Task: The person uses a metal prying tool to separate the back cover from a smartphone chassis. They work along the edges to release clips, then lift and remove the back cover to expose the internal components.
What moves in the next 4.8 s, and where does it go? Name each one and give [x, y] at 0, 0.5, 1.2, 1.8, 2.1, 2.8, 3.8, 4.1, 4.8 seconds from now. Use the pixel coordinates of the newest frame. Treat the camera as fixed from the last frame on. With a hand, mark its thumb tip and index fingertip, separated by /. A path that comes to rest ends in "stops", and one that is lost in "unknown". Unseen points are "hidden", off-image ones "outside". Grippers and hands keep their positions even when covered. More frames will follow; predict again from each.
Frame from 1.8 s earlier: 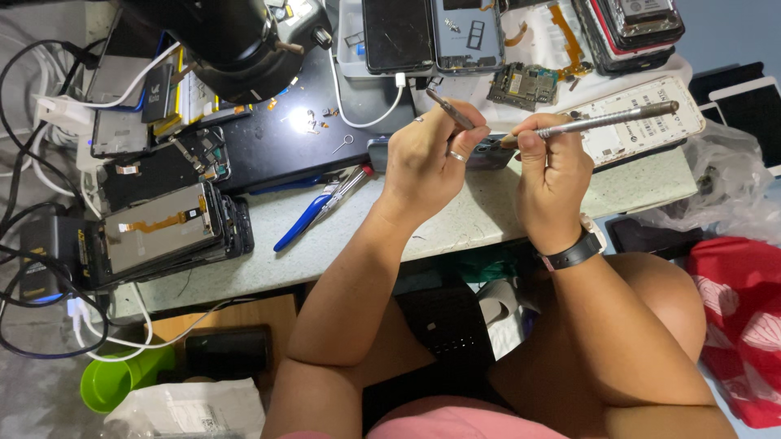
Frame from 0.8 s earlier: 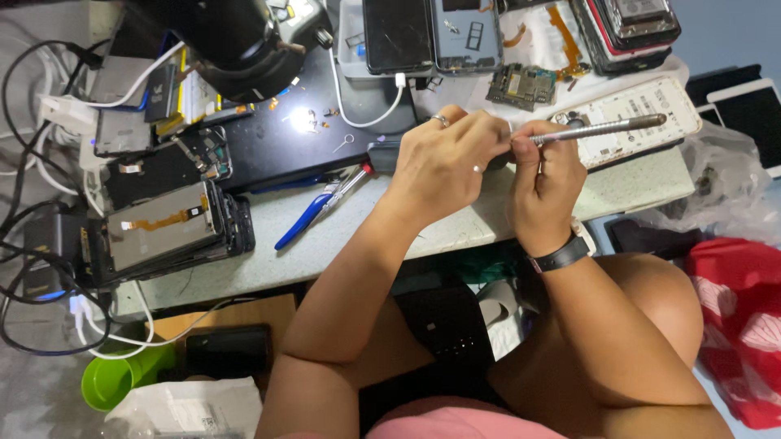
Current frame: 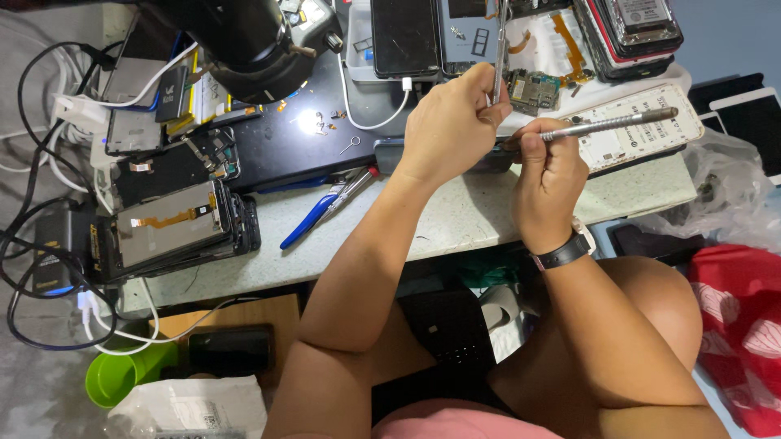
smartphone chassis with screen: [447, 146] [451, 151] [441, 158] [445, 153] [492, 144] [527, 120] [523, 116] [533, 115] [528, 94]
dark teal phone back cover: [447, 159] [448, 176] [443, 169] [446, 169] [491, 164] [520, 143] [519, 145] [523, 138] [522, 120]
long silver craft knife: [594, 126] [589, 121] [615, 142] [472, 241] [565, 219] [559, 178] [575, 170] [537, 194] [545, 152]
thin metal pry tool: [499, 61] [504, 96] [459, 118] [360, 102] [409, 104] [472, 182] [482, 185] [480, 196] [479, 184]
left hand: [501, 106]/[493, 100] [493, 132]/[496, 116] [475, 110]/[480, 106] [408, 94]/[401, 93] [454, 106]/[448, 97] [509, 123]/[500, 84] [507, 127]/[496, 114] [497, 136]/[508, 122] [494, 124]/[504, 113]
right hand: [531, 128]/[527, 133] [526, 132]/[520, 132] [596, 142]/[589, 139] [491, 191]/[491, 154] [546, 159]/[548, 130] [537, 128]/[561, 113] [543, 125]/[563, 109] [546, 116]/[535, 101] [538, 97]/[550, 95]

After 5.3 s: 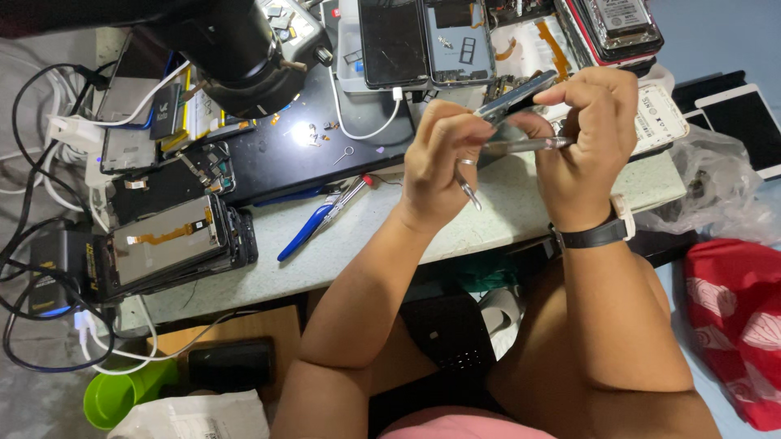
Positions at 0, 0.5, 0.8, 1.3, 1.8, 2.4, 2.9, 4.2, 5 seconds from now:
smartphone chassis with screen: [512, 100] [453, 144] [423, 172] [442, 169] [465, 160] [463, 155] [465, 163] [457, 167] [460, 171]
dark teal phone back cover: [505, 126] [458, 149] [432, 181] [444, 184] [470, 173] [468, 169] [469, 176] [460, 181] [464, 181]
long silver craft knife: [531, 145] [485, 215] [452, 213] [442, 205] [417, 215] [410, 208] [443, 203] [486, 191] [577, 124]
thin metal pry tool: [466, 187] [441, 236] [398, 252] [413, 222] [418, 219] [427, 212] stops
left hand: [484, 133]/[485, 121] [434, 181]/[459, 149] [409, 198]/[399, 194] [417, 195]/[403, 187] [405, 203]/[403, 197] [409, 206]/[411, 192] [410, 204]/[407, 201] [427, 194]/[420, 190] [427, 194]/[418, 195]
right hand: [512, 112]/[549, 101] [464, 157]/[487, 144] [449, 178]/[460, 162] [447, 175]/[445, 171] [452, 194]/[429, 182] [430, 191]/[426, 184] [480, 188]/[457, 177] [466, 189]/[460, 181] [546, 149]/[545, 137]

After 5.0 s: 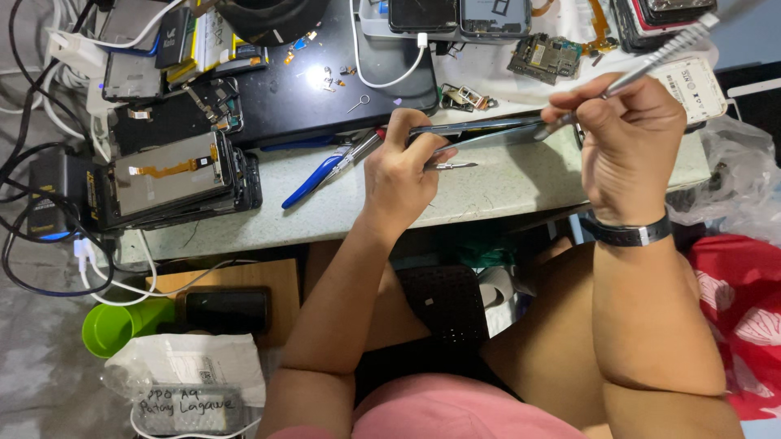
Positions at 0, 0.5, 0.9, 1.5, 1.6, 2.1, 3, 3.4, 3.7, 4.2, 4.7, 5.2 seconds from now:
dark teal phone back cover: [491, 137] [488, 136] [492, 137] [492, 137] [493, 135] [490, 138] [502, 131] [500, 133] [503, 131] [512, 130] [511, 129] [518, 129]
long silver craft knife: [628, 78] [616, 65] [618, 60] [620, 54] [622, 54] [553, 81] [609, 58] [616, 59] [621, 56] [638, 48] [642, 51] [649, 61]
thin metal pry tool: [442, 166] [442, 167] [443, 169] [443, 168] [443, 166] [433, 169] [457, 97] [471, 95] [481, 103] [513, 74] [504, 63] [507, 76]
left hand: [449, 147]/[439, 147] [452, 146]/[440, 147] [453, 148]/[441, 150] [451, 147]/[441, 148] [450, 147]/[440, 147] [456, 141]/[445, 137] [503, 103]/[498, 91] [515, 108]/[495, 100] [520, 113]/[503, 111] [537, 101]/[519, 90] [534, 87]/[515, 81] [544, 93]/[523, 83]
right hand: [590, 103]/[589, 92] [549, 95]/[559, 86] [552, 90]/[574, 88] [554, 83]/[576, 83] [560, 83]/[579, 81] [535, 96]/[538, 101] [565, 101]/[542, 103] [572, 100]/[549, 108] [574, 98]/[550, 106] [579, 93]/[553, 104] [588, 96]/[559, 112] [591, 93]/[562, 104]

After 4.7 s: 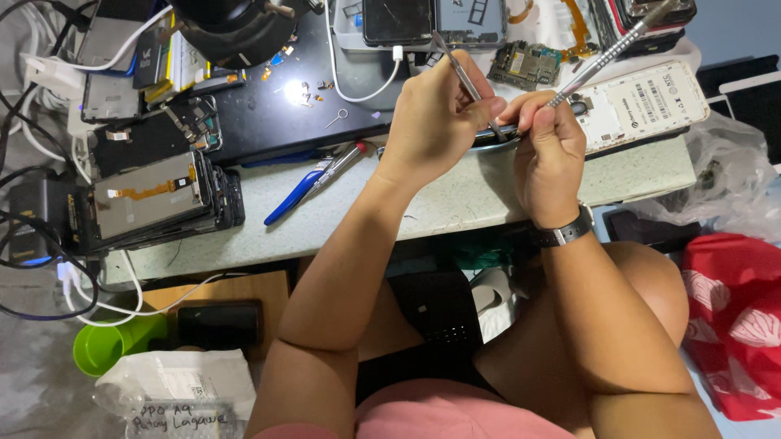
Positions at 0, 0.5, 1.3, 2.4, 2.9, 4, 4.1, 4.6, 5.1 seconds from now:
dark teal phone back cover: [478, 144] [484, 143] [457, 146] [450, 151] stops
long silver craft knife: [598, 65] [606, 74] [628, 69] [622, 85] [617, 85] [607, 100] [606, 105] [610, 101] [601, 84]
thin metal pry tool: [466, 80] [468, 94] [486, 113] [468, 117] [468, 117] [478, 106] [477, 108] [482, 96] [491, 89]
left hand: [497, 103]/[478, 98] [506, 109]/[484, 100] [516, 118]/[496, 112] [500, 128]/[483, 120] [503, 128]/[482, 121] [508, 118]/[492, 110] [508, 117]/[490, 111] [509, 114]/[493, 106] [514, 105]/[498, 91]
right hand: [548, 110]/[525, 125] [553, 107]/[528, 117] [570, 98]/[546, 107] [561, 111]/[542, 109] [552, 113]/[535, 112] [543, 127]/[527, 126] [545, 128]/[529, 125] [549, 125]/[534, 126] [547, 119]/[530, 126]

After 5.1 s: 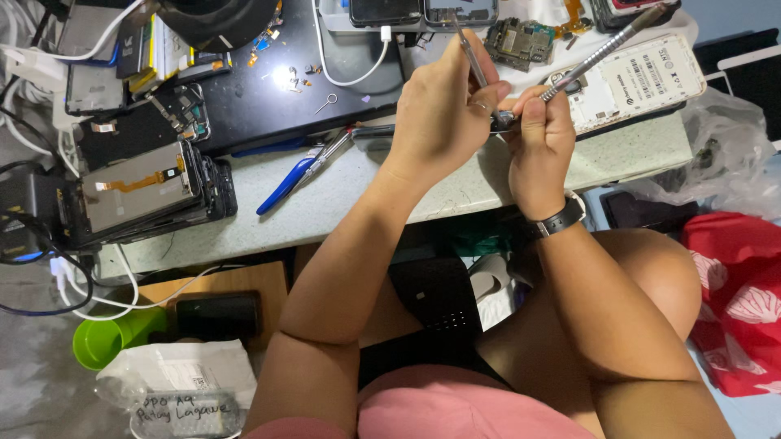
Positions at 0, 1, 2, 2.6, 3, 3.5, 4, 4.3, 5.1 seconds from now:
smartphone chassis with screen: [434, 127] [433, 126] [434, 128] [431, 128] [436, 137] [423, 154] [430, 173] [430, 169] [424, 129]
long silver craft knife: [591, 61] [574, 68] [548, 70] [536, 71] [550, 81] [530, 62] [463, 122] [428, 128] hidden
thin metal pry tool: [477, 71] [471, 76] [474, 96] [475, 88] [476, 101] [487, 162] [490, 244] [492, 243] [472, 91]
left hand: [502, 87]/[484, 72] [503, 86]/[485, 83] [498, 107]/[483, 101] [493, 102]/[481, 91] [493, 113]/[482, 104] [505, 145]/[488, 142] [498, 214]/[490, 215] [504, 204]/[489, 217] [497, 107]/[475, 97]
right hand: [536, 101]/[520, 108] [529, 103]/[516, 113] [519, 111]/[504, 115] [512, 115]/[498, 117] [521, 114]/[503, 114] [536, 106]/[541, 87] [496, 117]/[489, 115] [462, 120]/[457, 112] [487, 143]/[496, 111]

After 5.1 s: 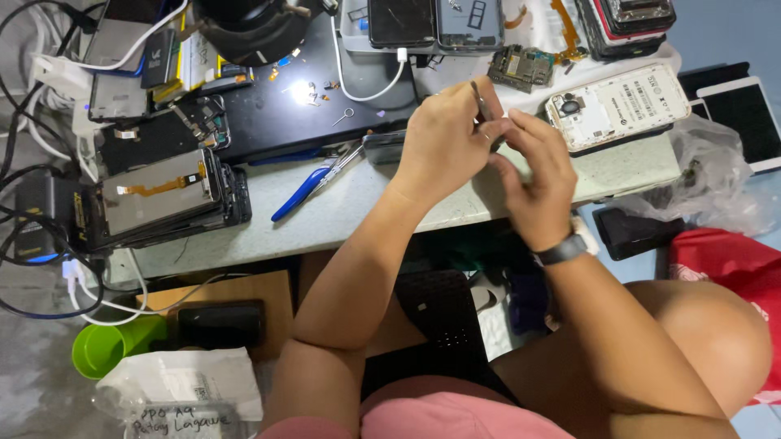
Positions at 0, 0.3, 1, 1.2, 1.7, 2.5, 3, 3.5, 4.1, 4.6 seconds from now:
dark teal phone back cover: [437, 151] [437, 149] [447, 146] [442, 150] [442, 164] [439, 174] [437, 182] stops
thin metal pry tool: [484, 107] [481, 92] [394, 132] [396, 131] [396, 131] [393, 129] [394, 129] [397, 126] [396, 138] [388, 172]
left hand: [507, 124]/[487, 114] [505, 115]/[487, 103] [435, 138]/[415, 131] [438, 136]/[416, 132] [440, 138]/[417, 136] [438, 134]/[414, 134] [436, 133]/[415, 133] [439, 132]/[415, 131] [433, 139]/[412, 139] [422, 170]/[412, 169]
right hand: [496, 157]/[507, 127] [492, 149]/[504, 136] [496, 151]/[491, 136] [480, 163]/[466, 140] [478, 171]/[474, 166] [471, 190]/[468, 182] [471, 204]/[464, 197] [467, 206]/[477, 212] [463, 179]/[473, 164] [450, 159]/[446, 141]

